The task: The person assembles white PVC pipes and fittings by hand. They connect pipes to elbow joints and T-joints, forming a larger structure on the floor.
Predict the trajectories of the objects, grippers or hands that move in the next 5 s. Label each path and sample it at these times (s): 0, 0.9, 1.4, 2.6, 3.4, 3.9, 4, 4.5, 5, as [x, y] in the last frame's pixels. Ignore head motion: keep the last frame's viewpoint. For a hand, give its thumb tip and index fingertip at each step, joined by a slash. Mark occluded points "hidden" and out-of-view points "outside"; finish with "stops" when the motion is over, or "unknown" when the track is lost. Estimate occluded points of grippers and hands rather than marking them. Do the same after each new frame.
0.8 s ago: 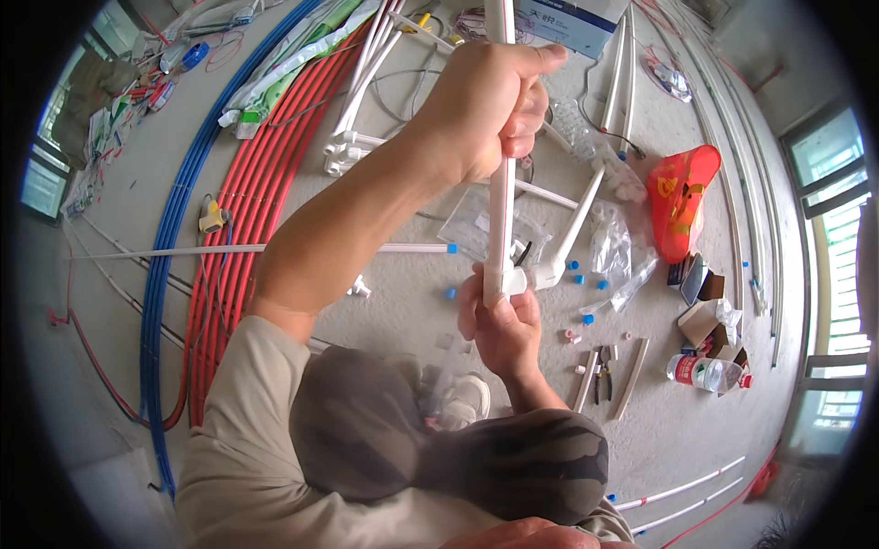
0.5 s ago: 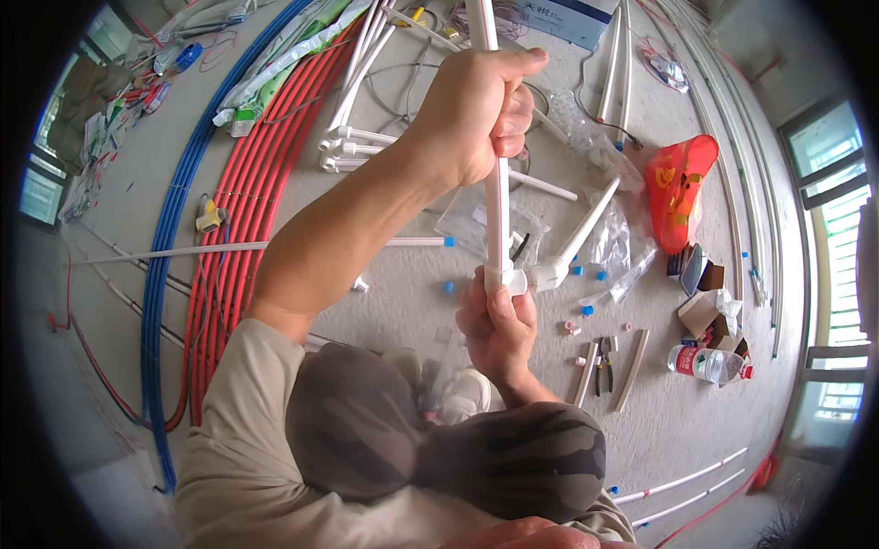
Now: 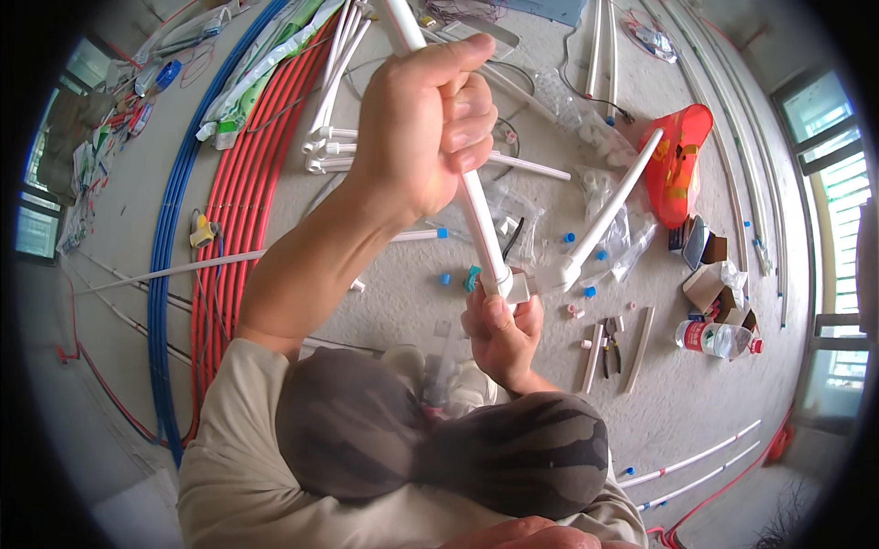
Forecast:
white PVC pipe assembly with elbow fittings: [496, 277] [511, 300] [511, 302] [469, 239] [519, 183] [516, 194] [513, 196] [510, 232] [510, 237]
left hand: [481, 34]/[429, 92] [419, 81]/[389, 166] [369, 99]/[353, 170] [286, 64]/[283, 119] [268, 62]/[273, 129] [268, 68]/[270, 135] [267, 68]/[270, 135] [271, 75]/[275, 142] [282, 77]/[287, 145]
right hand: [496, 303]/[486, 273] [468, 324]/[483, 292] [456, 322]/[481, 292] [503, 340]/[548, 320] [541, 238]/[649, 206] [566, 265]/[650, 161] [574, 279]/[658, 162] [550, 338]/[656, 215] [544, 297]/[598, 215]

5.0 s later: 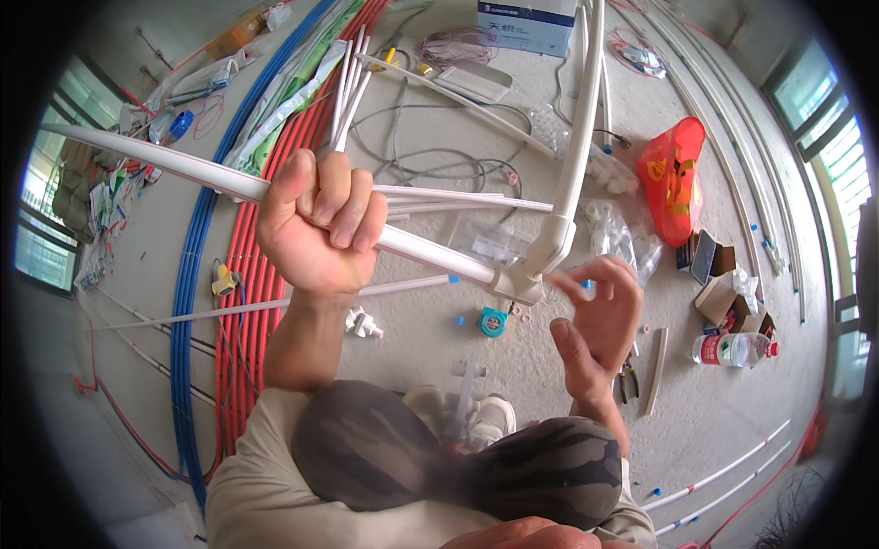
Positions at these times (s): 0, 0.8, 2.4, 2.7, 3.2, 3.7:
white PVC pipe assembly with elbow fittings: [501, 281] [510, 341] [490, 343] [465, 321] [337, 237] [288, 214]
left hand: [290, 152]/[300, 211] [296, 208]/[310, 258] [360, 220]/[347, 259] [405, 200]/[396, 235] [334, 148]/[327, 159] [319, 162]/[314, 165]
right hand: [541, 332]/[587, 250] [472, 372]/[475, 342] [474, 385]/[495, 339] [457, 361]/[469, 337] [496, 322]/[505, 293] [504, 345]/[506, 337]

